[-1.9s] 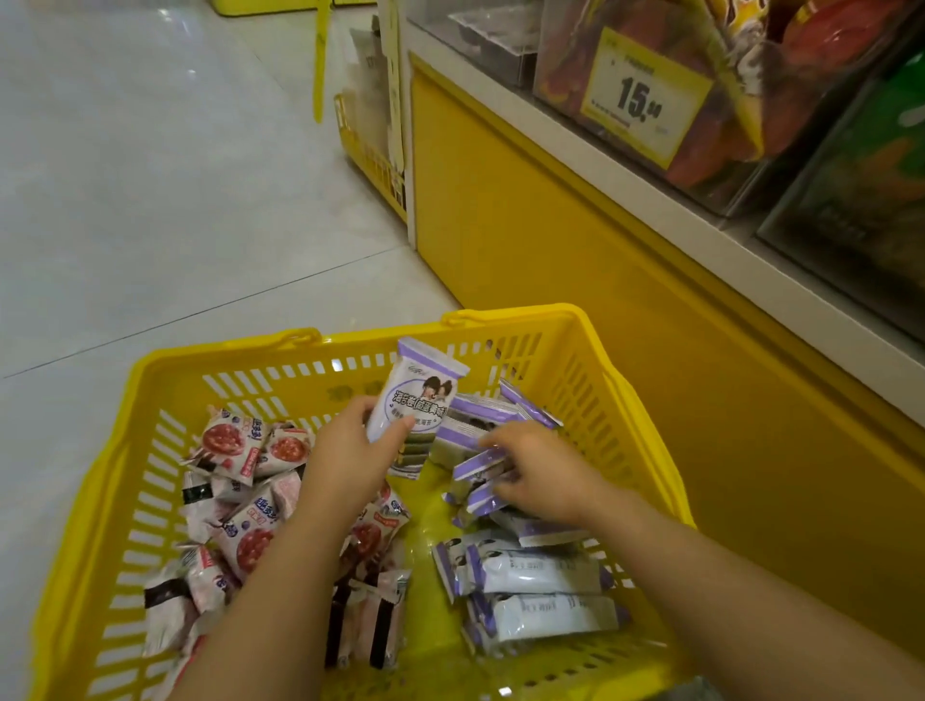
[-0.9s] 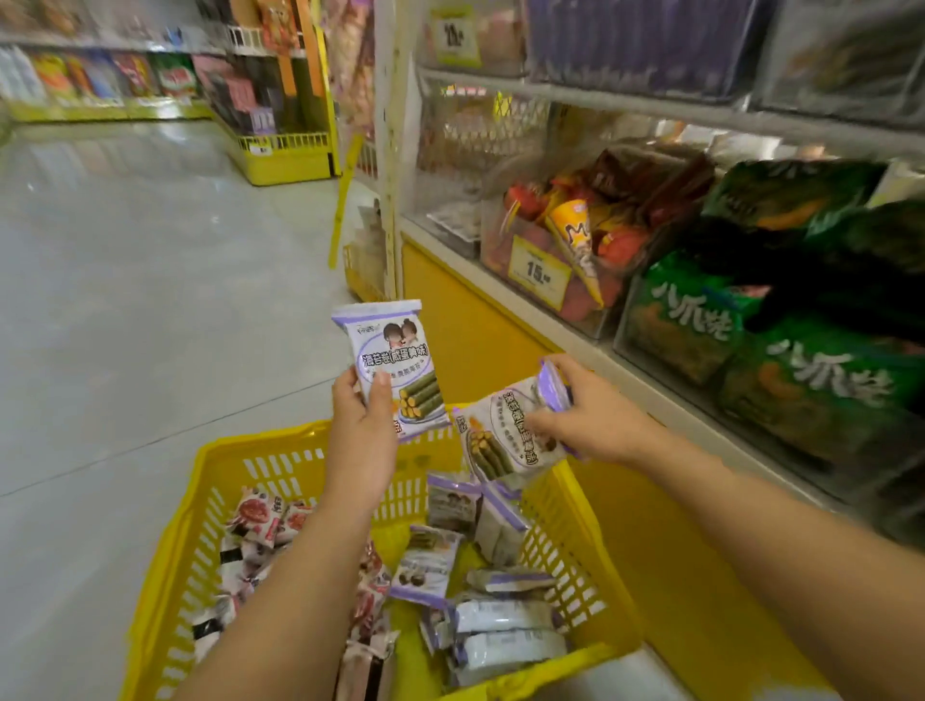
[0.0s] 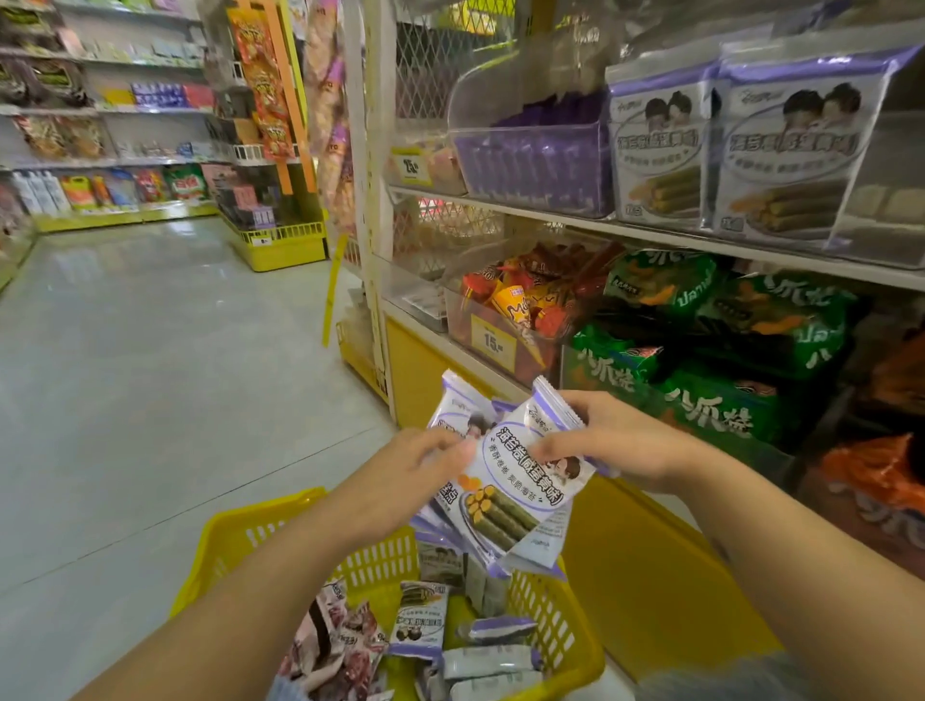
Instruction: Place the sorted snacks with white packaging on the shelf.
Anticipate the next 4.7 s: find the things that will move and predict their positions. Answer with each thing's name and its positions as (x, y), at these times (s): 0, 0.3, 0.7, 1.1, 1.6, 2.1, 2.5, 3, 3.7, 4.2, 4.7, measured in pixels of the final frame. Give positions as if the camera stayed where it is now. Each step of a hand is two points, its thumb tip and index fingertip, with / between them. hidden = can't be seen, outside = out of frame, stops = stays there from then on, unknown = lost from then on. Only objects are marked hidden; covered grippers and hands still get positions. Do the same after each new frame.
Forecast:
white and purple seaweed roll packet: (460, 419) (469, 415) (430, 394) (397, 400) (380, 368) (459, 387) (469, 354) (590, 275) outside outside (842, 18)
bunch of white and purple seaweed roll packets: (517, 477) (513, 466) (493, 429) (458, 392) (465, 364) (541, 422) (542, 433) (655, 392) outside outside (838, 54)
left hand: (474, 437)/(486, 455) (501, 469)/(489, 472) (472, 424)/(474, 427) (443, 406)/(449, 408) (424, 368)/(460, 371) (523, 459)/(515, 407) (556, 442)/(495, 336) (661, 408)/(587, 208) outside (922, 9)/outside (820, 19)/outside
right hand: (526, 452)/(514, 428) (512, 443)/(505, 422) (550, 381)/(529, 391) (521, 369)/(515, 329) (502, 417)/(470, 388) (537, 368)/(508, 361) (530, 373)/(519, 354) (693, 356)/(615, 255) outside outside (851, 61)/outside

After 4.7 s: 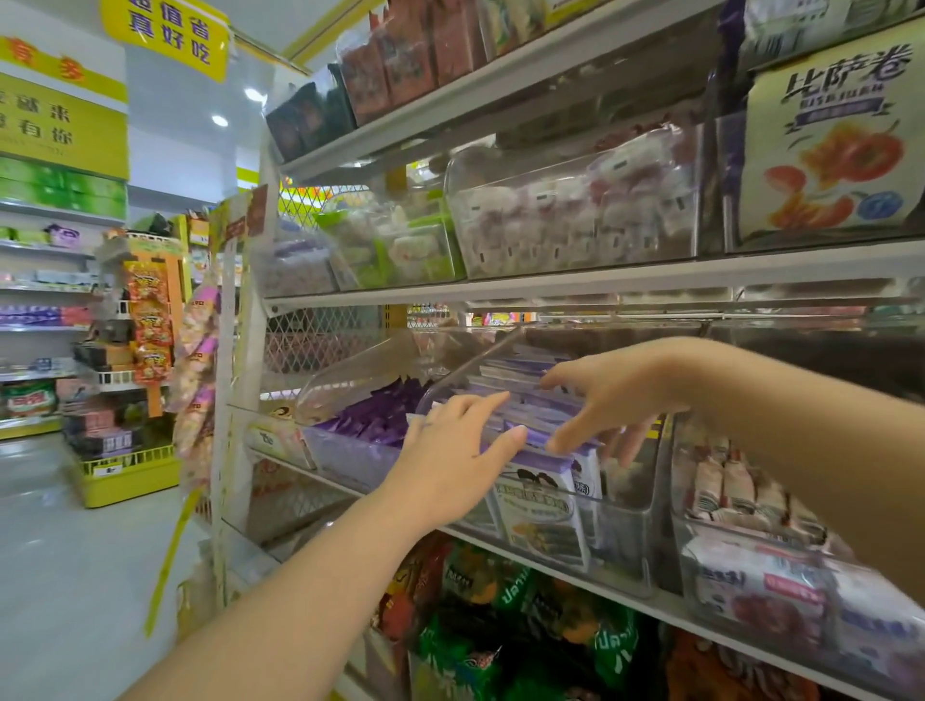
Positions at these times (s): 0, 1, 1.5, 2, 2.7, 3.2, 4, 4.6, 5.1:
left hand: (523, 422)/(512, 385) (364, 607)/(374, 568) outside outside outside outside outside outside outside
right hand: (546, 453)/(528, 379) (388, 601)/(378, 576) outside outside outside outside outside outside outside

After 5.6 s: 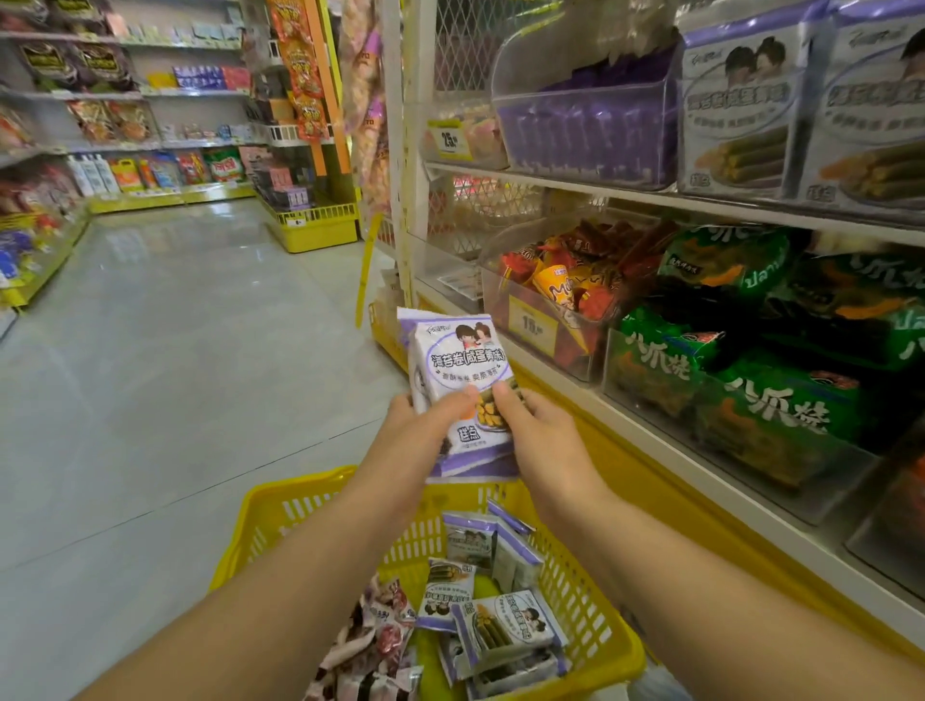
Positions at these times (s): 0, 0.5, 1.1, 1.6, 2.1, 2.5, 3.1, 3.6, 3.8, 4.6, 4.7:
white and purple seaweed roll packet: (431, 390) (348, 427) (355, 434) (387, 402) (433, 372) (415, 356) (530, 314) hidden hidden outside outside
small bunch of white and purple snack packets: (465, 390) (379, 414) (389, 426) (424, 400) (493, 403) (473, 384) (585, 347) hidden hidden outside outside
white and purple seaweed roll packet: (509, 626) (509, 626) (468, 582) (540, 417) (559, 348) (537, 351) (686, 369) hidden hidden outside outside
left hand: (479, 394)/(460, 388) (377, 424)/(372, 420) (388, 434)/(378, 425) (423, 413)/(405, 395) (494, 376)/(466, 364) (480, 355)/(458, 351) (650, 325)/(558, 248) unknown
right hand: (489, 378)/(468, 407) (495, 586)/(494, 561) (463, 624)/(456, 530) (529, 380)/(560, 372) (584, 351)/(571, 370) (551, 371)/(578, 344) (623, 365)/(605, 297) unknown

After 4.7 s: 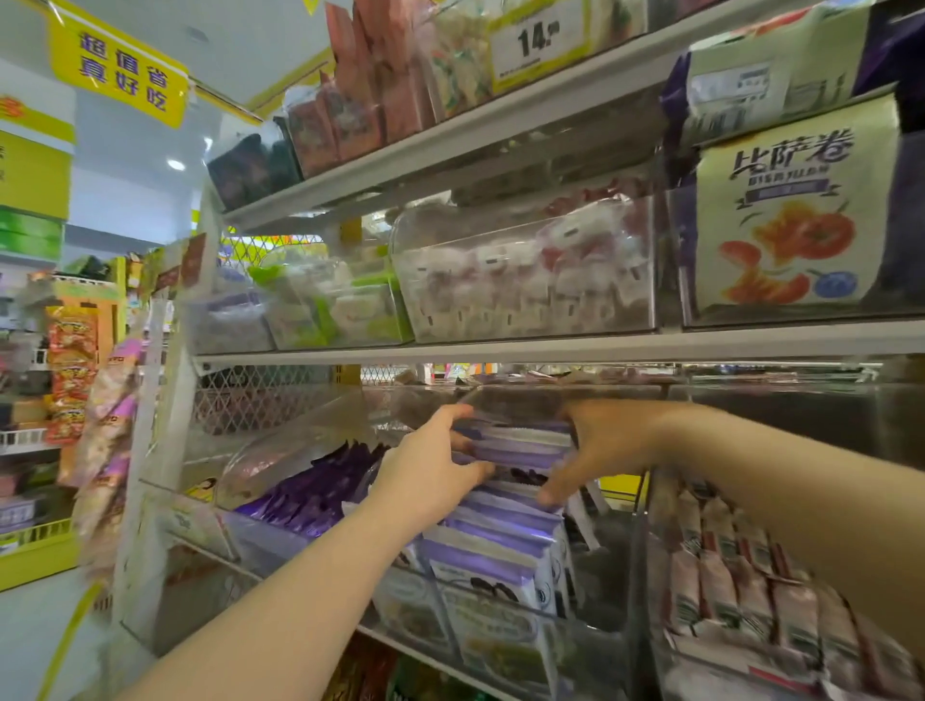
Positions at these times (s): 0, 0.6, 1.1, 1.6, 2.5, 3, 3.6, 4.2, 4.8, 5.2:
left hand: (500, 459)/(477, 402) (501, 487)/(515, 473) (388, 570)/(412, 553) outside outside outside outside outside outside outside
right hand: (534, 504)/(536, 435) (512, 481)/(504, 464) (409, 537)/(410, 526) outside outside outside outside outside outside outside

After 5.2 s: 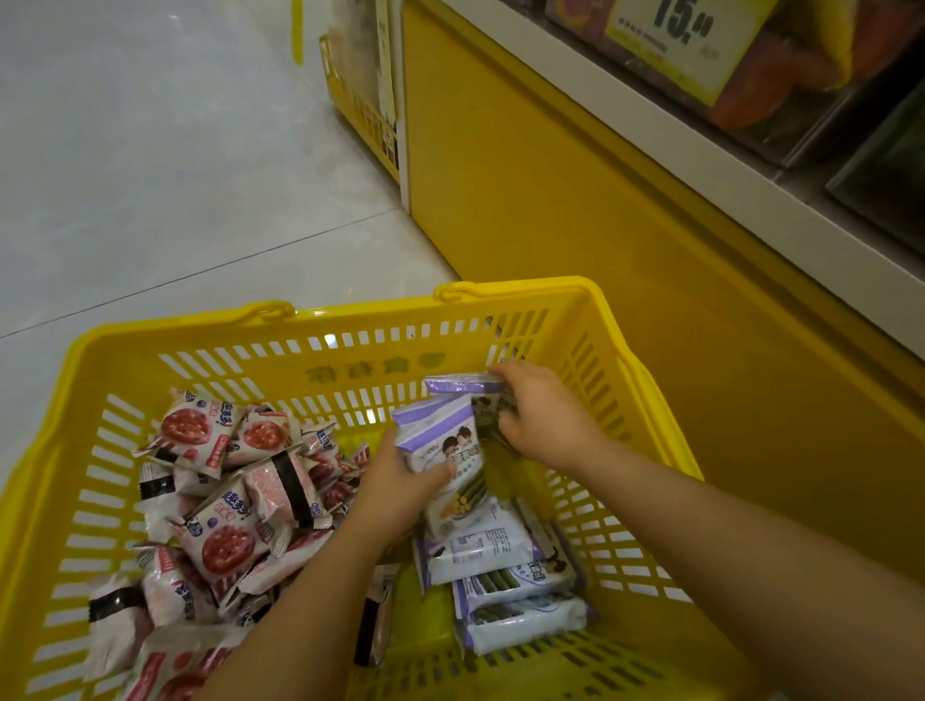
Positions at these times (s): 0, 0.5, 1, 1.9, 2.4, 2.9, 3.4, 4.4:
white and purple seaweed roll packet: (434, 451) (411, 440) (425, 446) hidden hidden hidden hidden hidden
white and purple seaweed roll packet: (451, 470) (430, 458) (439, 465) hidden hidden hidden hidden hidden
pair of white and purple snack packets: (474, 396) (483, 411) (483, 424) hidden hidden hidden hidden hidden
left hand: (455, 465)/(429, 426) (431, 449)/(408, 422) (442, 459)/(419, 422) unknown
right hand: (504, 407)/(488, 365) (481, 434)/(500, 404) (485, 444)/(490, 388) unknown

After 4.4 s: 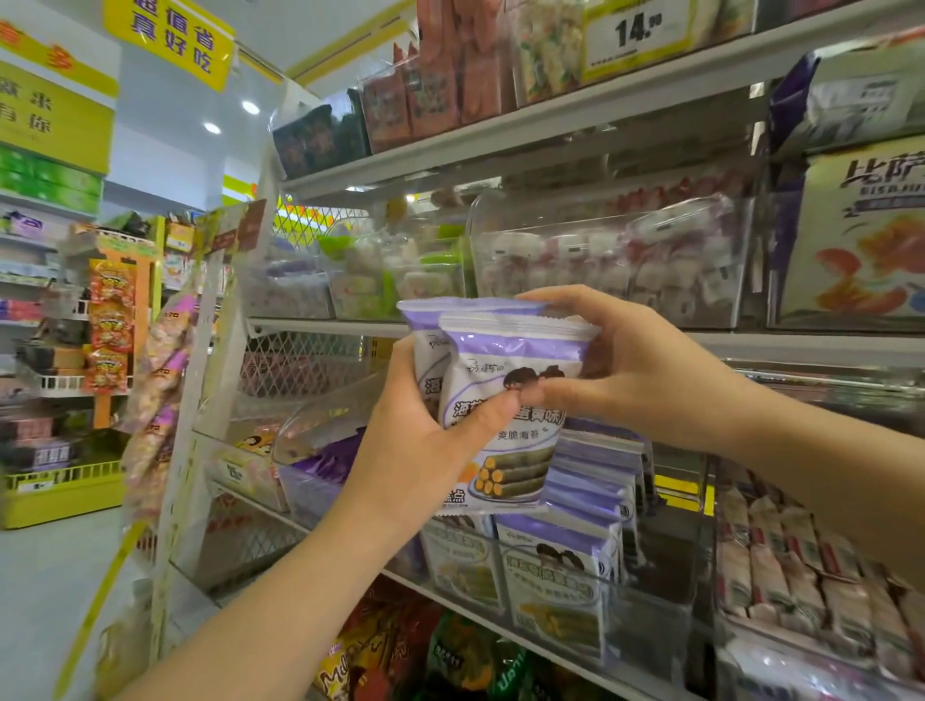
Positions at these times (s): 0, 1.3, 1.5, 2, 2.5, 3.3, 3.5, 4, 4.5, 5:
white and purple seaweed roll packet: (437, 361) (404, 406) (402, 407) (429, 405) (578, 381) (607, 386) (603, 397) hidden hidden hidden
white and purple seaweed roll packet: (509, 412) (543, 387) (536, 395) hidden hidden hidden hidden hidden hidden hidden
left hand: (529, 390)/(475, 329) (407, 384)/(405, 365) (403, 381)/(404, 366) (432, 389)/(428, 366) (555, 392)/(536, 354) (554, 464)/(556, 450) (553, 465)/(555, 452) (547, 470)/(558, 463) (490, 511)/(499, 494) outside
right hand: (524, 399)/(503, 300) (569, 380)/(560, 363) (551, 399)/(536, 380) (500, 376)/(469, 344) (592, 389)/(581, 363) (619, 394)/(622, 365) (632, 399)/(614, 381) (580, 436)/(584, 445) (536, 441)/(532, 411) outside

